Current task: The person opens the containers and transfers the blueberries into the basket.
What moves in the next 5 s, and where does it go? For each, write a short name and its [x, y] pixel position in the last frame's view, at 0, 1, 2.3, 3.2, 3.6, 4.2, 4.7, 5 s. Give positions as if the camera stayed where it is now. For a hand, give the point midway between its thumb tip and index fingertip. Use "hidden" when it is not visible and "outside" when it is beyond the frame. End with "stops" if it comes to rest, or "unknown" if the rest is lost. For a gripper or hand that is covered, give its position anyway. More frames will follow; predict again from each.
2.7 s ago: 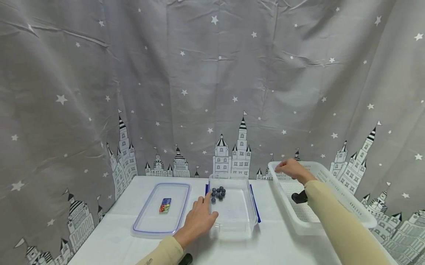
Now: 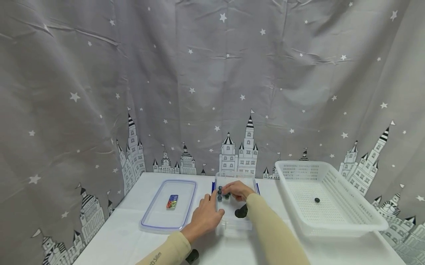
blueberry: [220, 198] [220, 198] [220, 198] [221, 199] [221, 197] [223, 189] [234, 181] [242, 175]
right hand: [215, 191] [216, 194] [215, 195] [213, 198] [214, 196] [217, 190] [227, 181] [235, 174]

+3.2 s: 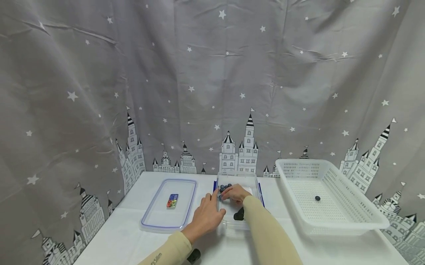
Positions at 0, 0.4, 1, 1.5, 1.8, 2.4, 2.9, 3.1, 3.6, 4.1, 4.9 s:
blueberry: [221, 198] [221, 196] [223, 188] [234, 180] [242, 174] [271, 164] [296, 165] [304, 174] [311, 187] [313, 192] [300, 199]
right hand: [214, 197] [214, 195] [217, 189] [227, 180] [235, 173] [264, 163] [289, 166] [296, 173] [304, 188] [306, 193] [282, 175]

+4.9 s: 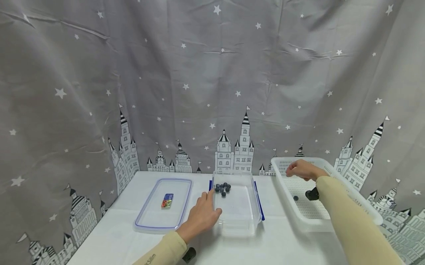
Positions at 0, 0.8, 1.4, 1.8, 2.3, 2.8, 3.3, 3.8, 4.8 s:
right hand: [278, 175] [245, 169] [225, 172] [220, 171] [218, 176] [220, 180] [222, 187] [220, 188] [218, 190]

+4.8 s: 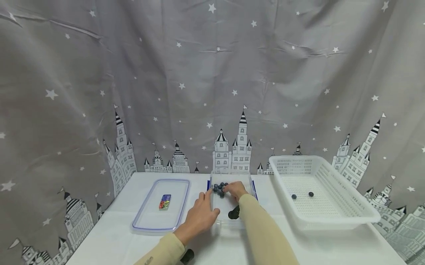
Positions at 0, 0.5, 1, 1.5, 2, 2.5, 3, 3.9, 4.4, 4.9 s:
blueberry: [224, 189] [224, 189] [224, 187] [222, 179] [225, 171] [233, 163] [250, 157] [284, 167] [291, 175] [297, 184]
right hand: [217, 190] [218, 190] [218, 188] [217, 179] [218, 171] [226, 163] [243, 157] [276, 166] [285, 177] [293, 183]

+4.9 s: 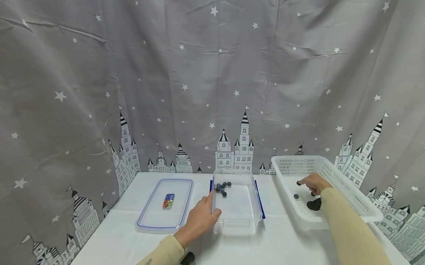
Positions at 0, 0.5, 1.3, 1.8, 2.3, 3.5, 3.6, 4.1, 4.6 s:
blueberry: [299, 183] [289, 184] stops
right hand: [295, 183] [282, 175] [247, 163] [229, 168] [217, 176] [219, 191] stops

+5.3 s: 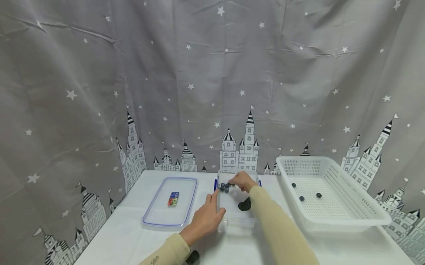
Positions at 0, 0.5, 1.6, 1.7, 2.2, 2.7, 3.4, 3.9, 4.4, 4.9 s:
blueberry: [229, 184] [233, 173] [277, 159] [282, 159] [300, 171] [305, 184] hidden hidden hidden hidden
right hand: [222, 183] [225, 172] [269, 157] [274, 157] [291, 171] [301, 183] [287, 173] [264, 159] [247, 160] [235, 166]

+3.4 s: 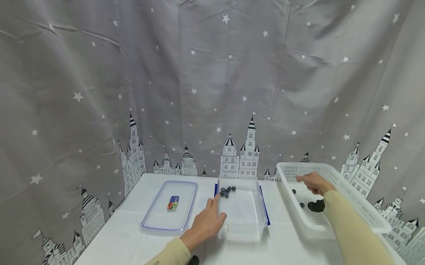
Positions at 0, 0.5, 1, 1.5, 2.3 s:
right hand: [288, 179] [265, 164] [248, 165] [236, 171] [223, 180]

